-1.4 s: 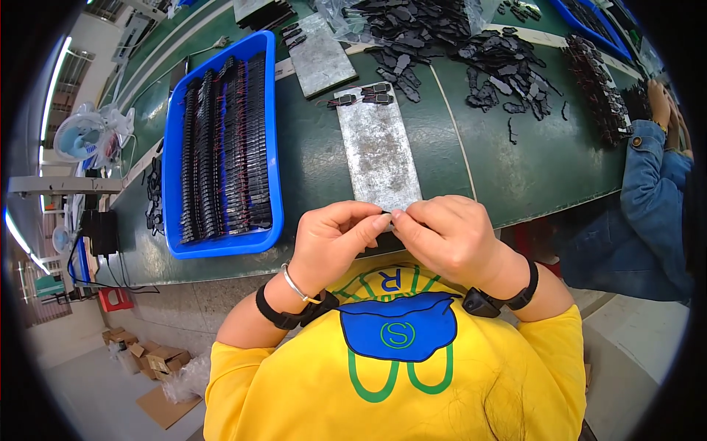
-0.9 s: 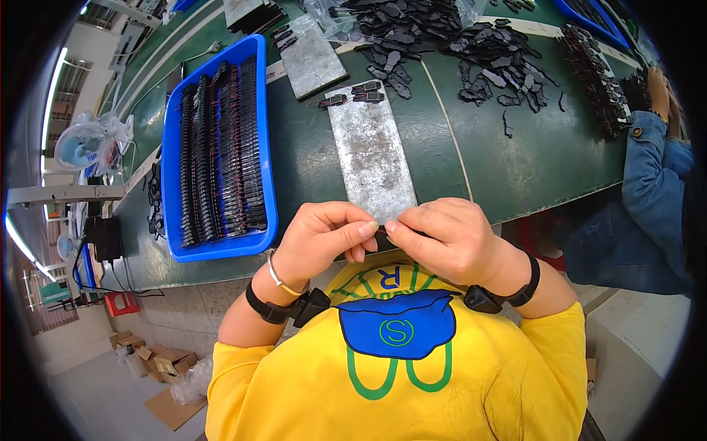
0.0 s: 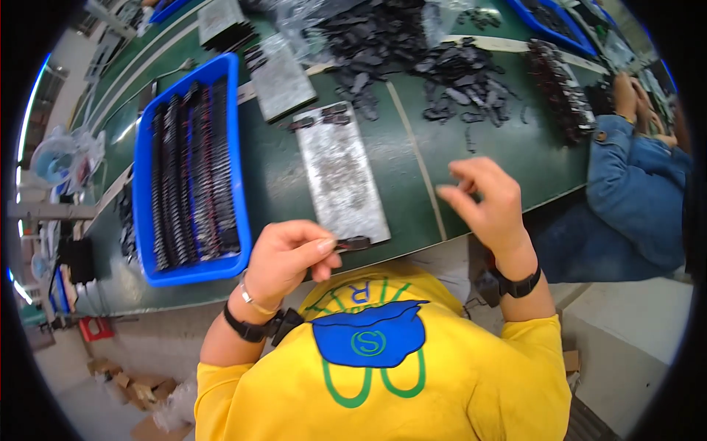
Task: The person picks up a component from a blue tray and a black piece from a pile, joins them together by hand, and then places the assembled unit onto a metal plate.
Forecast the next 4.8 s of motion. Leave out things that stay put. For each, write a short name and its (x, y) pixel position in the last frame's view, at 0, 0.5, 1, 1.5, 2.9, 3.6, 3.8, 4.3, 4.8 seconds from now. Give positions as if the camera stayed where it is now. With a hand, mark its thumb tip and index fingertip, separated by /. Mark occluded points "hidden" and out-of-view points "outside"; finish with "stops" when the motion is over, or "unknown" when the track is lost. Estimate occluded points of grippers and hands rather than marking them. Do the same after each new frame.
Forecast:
small black strap component with buckle: (352, 244) (358, 241) (364, 239) (370, 236) (367, 252) (362, 262) (365, 266) (364, 271) (365, 263)
flat black piece: (470, 139) (470, 139) (485, 142) (412, 232) (366, 252) (364, 261) (364, 265) (363, 271) (365, 263)
right hand: (443, 197)/(456, 170) (477, 141)/(474, 125) (487, 149)/(484, 138) (417, 234)/(416, 213) (383, 258)/(381, 245) (374, 272)/(372, 252) (376, 270)/(377, 256) (373, 272)/(372, 260) (376, 267)/(376, 254)

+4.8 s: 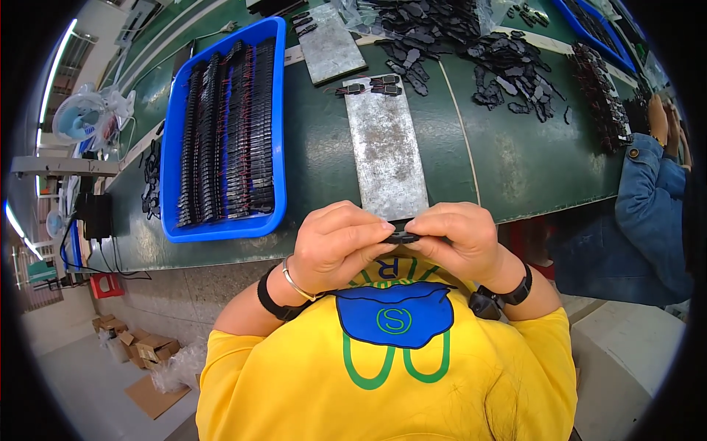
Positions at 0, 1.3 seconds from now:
left hand: (389, 247)/(390, 229) (238, 63)/(237, 58)
right hand: (411, 243)/(414, 229) (432, 192)/(442, 195)

